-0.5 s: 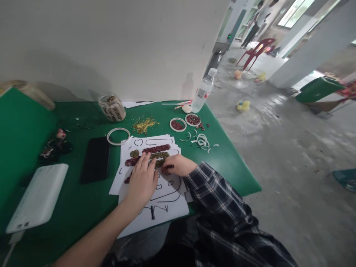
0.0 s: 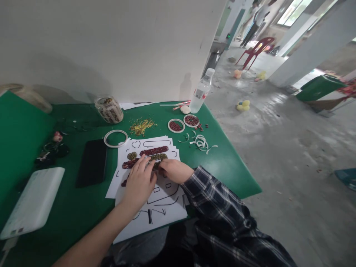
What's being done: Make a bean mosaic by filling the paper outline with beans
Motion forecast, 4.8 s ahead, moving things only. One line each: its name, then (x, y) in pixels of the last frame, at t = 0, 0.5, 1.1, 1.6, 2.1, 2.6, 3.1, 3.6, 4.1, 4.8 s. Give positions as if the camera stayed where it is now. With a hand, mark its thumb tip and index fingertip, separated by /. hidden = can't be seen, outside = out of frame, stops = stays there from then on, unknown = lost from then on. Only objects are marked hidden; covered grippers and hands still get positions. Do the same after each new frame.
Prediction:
left hand: (153, 172)/(156, 161) (155, 172)/(158, 163) (164, 180)/(170, 172) (231, 210)/(227, 205) outside (187, 196)/(177, 177) (185, 193)/(176, 175) (185, 193)/(172, 174) (184, 194)/(172, 171) (185, 195)/(173, 169)
right hand: (163, 170)/(161, 172) (164, 173)/(160, 173) (180, 127)/(180, 127) (189, 112)/(188, 116) (188, 122)/(187, 121) (171, 165)/(161, 159) (171, 164)/(160, 158) (166, 174)/(159, 154) (172, 164)/(162, 155) (175, 164)/(165, 158)

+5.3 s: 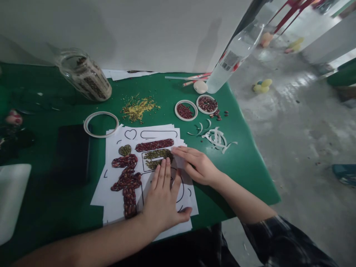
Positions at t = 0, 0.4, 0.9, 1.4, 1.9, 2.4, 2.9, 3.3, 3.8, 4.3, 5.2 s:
left hand: (191, 207)/(177, 172) (192, 207)/(178, 168) (192, 207)/(180, 167) (192, 207)/(180, 167) (193, 201)/(181, 165) (193, 203)/(182, 164) (192, 201)/(177, 171) (192, 202)/(179, 170) (193, 203)/(178, 172) (194, 206)/(179, 171) (187, 203)/(181, 172)
right hand: (187, 163)/(172, 151) (182, 174)/(171, 155) (184, 177)/(172, 159) (184, 175)/(174, 157) (183, 173)/(175, 156) (179, 181)/(172, 159) (172, 184)/(167, 158) (172, 188)/(166, 159) (177, 180)/(166, 157) (177, 162)/(167, 157) (129, 121)/(129, 120)

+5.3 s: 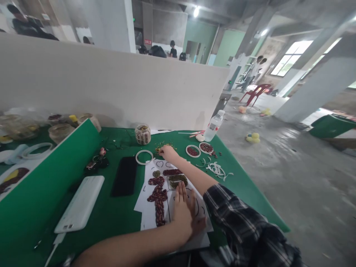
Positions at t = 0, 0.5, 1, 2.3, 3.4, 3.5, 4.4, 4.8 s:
right hand: (161, 154)/(159, 155) (164, 152)/(162, 152) (179, 160)/(178, 160) (190, 176)/(189, 175) (186, 183)/(183, 184) (187, 183)/(184, 182) (188, 182)/(187, 181) (188, 183)/(187, 184)

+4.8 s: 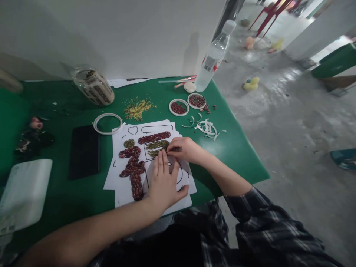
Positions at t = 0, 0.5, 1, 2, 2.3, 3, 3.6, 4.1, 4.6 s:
right hand: (169, 153)/(167, 154) (169, 147)/(169, 147) (169, 148)/(168, 148) (163, 150)/(161, 150) (161, 151)/(162, 151) (163, 152)/(162, 152) (164, 143)/(165, 142) (166, 144)/(165, 142) (165, 146)/(164, 145)

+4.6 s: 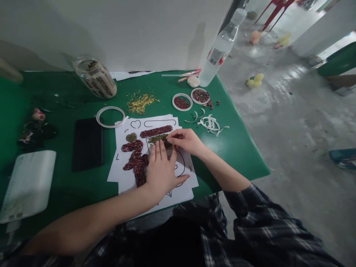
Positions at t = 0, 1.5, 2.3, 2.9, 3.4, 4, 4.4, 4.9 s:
left hand: (187, 174)/(173, 146) (188, 177)/(173, 153) stops
right hand: (168, 140)/(167, 139) (167, 143)/(159, 143) (164, 145)/(155, 143) (164, 146)/(154, 143) (165, 146)/(154, 143) (162, 135)/(160, 136) (164, 132)/(161, 131) (161, 139)/(158, 138)

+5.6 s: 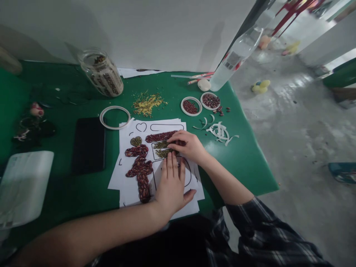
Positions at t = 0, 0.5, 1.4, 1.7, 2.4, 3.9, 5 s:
right hand: (169, 145)/(167, 142) (170, 142)/(169, 141) (173, 137)/(165, 137) (173, 141)/(171, 140) (170, 145)/(168, 144) (169, 147)/(169, 148) (166, 141)/(169, 141)

